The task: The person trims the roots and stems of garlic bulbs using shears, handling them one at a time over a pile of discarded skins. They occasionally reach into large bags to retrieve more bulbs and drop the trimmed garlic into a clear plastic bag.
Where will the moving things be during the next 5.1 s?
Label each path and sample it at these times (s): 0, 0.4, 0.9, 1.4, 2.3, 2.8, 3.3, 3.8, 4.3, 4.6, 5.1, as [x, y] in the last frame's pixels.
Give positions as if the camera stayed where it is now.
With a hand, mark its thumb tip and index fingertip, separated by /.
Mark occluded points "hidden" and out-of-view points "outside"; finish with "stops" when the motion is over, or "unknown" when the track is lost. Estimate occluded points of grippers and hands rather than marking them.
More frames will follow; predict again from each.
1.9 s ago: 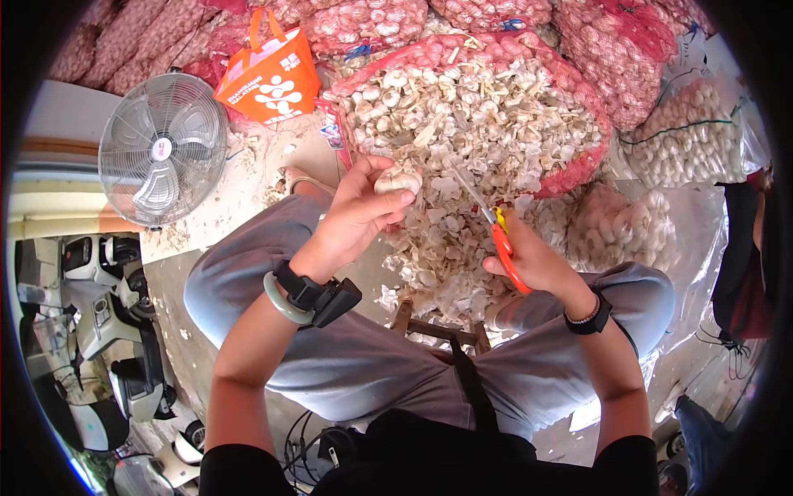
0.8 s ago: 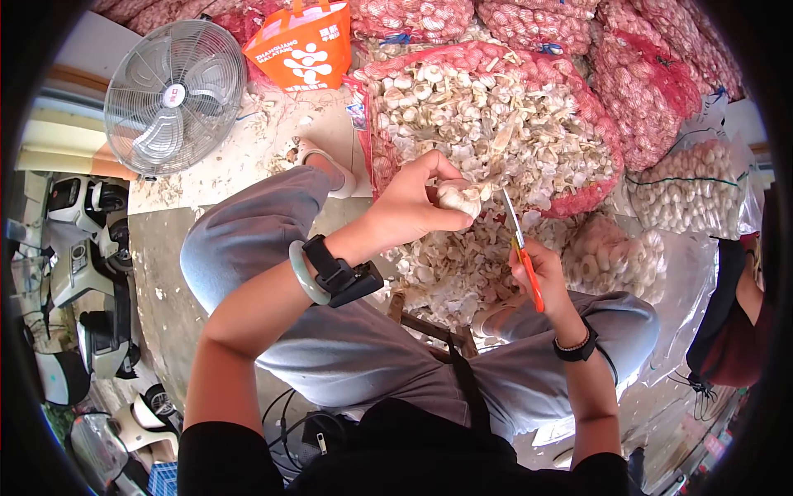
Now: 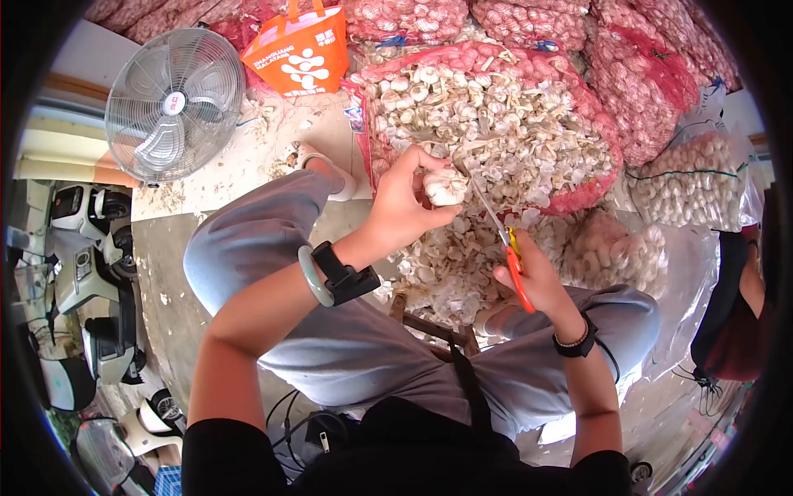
garlic bulb: [444, 187] [449, 197] [456, 210] [456, 203] [448, 228] [464, 227] [441, 194] [444, 202] [441, 199] [443, 201] [442, 206]
orange and yellow handled shears: [508, 244] [507, 244] [509, 246] [500, 237] [509, 235] [515, 228] [511, 231] [505, 232] [511, 226] [515, 227] [505, 236]
left hand: [460, 208]/[441, 172] [457, 217]/[450, 182] [462, 229]/[453, 192] [465, 223]/[453, 188] [452, 241]/[446, 214] [474, 242]/[470, 229] [433, 167]/[457, 180] [427, 169]/[454, 184] [423, 163]/[452, 187] [429, 163]/[457, 193] [434, 164]/[449, 195]
right hand: [490, 274]/[510, 239] [491, 270]/[507, 255] [493, 278]/[503, 247] [484, 277]/[513, 229] [491, 250]/[514, 240] [496, 248]/[518, 238] [487, 262]/[520, 224] [489, 263]/[523, 224] [496, 249]/[525, 227] [492, 258]/[531, 217] [491, 265]/[517, 240]

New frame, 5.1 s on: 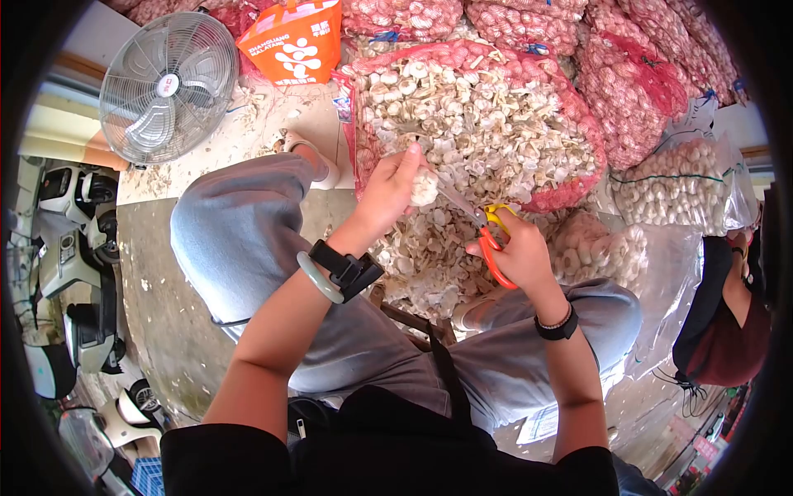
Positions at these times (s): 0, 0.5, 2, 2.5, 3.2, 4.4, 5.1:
garlic bulb: [421, 187] [425, 178] [437, 173] [440, 172] [445, 177] [446, 169] [443, 169]
orange and yellow handled shears: [483, 221] [494, 218] [498, 216] [496, 220] [497, 223] [513, 209] [494, 226]
left hand: [415, 145]/[430, 178] [419, 146]/[430, 168] [443, 187]/[448, 159] [437, 180]/[436, 159] [443, 186]/[449, 159] [437, 182]/[442, 151] [438, 179]/[434, 160]
right hand: [469, 248]/[496, 225] [474, 238]/[499, 230] [480, 247]/[507, 211] [478, 250]/[500, 227] [478, 250]/[500, 224] [509, 213]/[501, 238] [473, 254]/[498, 224]

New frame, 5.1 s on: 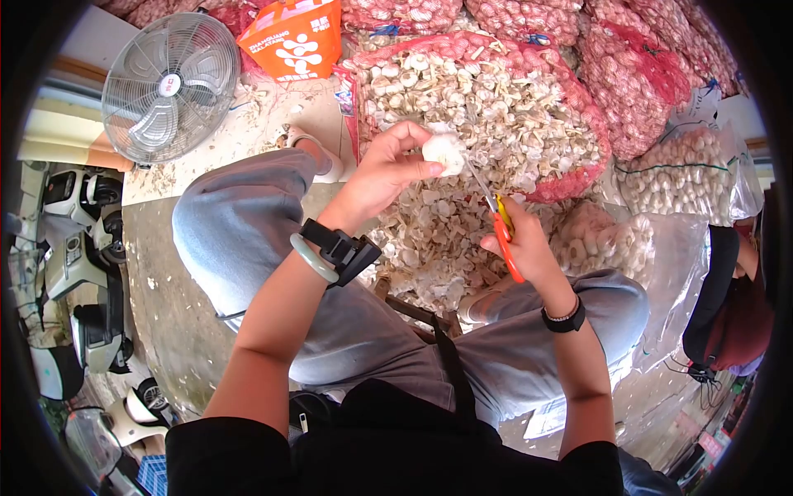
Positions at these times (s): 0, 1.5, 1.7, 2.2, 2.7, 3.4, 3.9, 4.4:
left hand: [438, 165]/[433, 147] [451, 185]/[448, 140] [449, 182]/[442, 144] [423, 133]/[449, 136] [421, 133]/[450, 145] [437, 144]/[457, 147] [435, 148]/[456, 142] [450, 171]/[458, 138]
right hand: [475, 242]/[501, 211] [476, 228]/[512, 201] [476, 225]/[505, 208] [475, 229]/[516, 190] [474, 235]/[509, 196] [477, 227]/[502, 207] [470, 235]/[507, 195] [469, 232]/[505, 199]

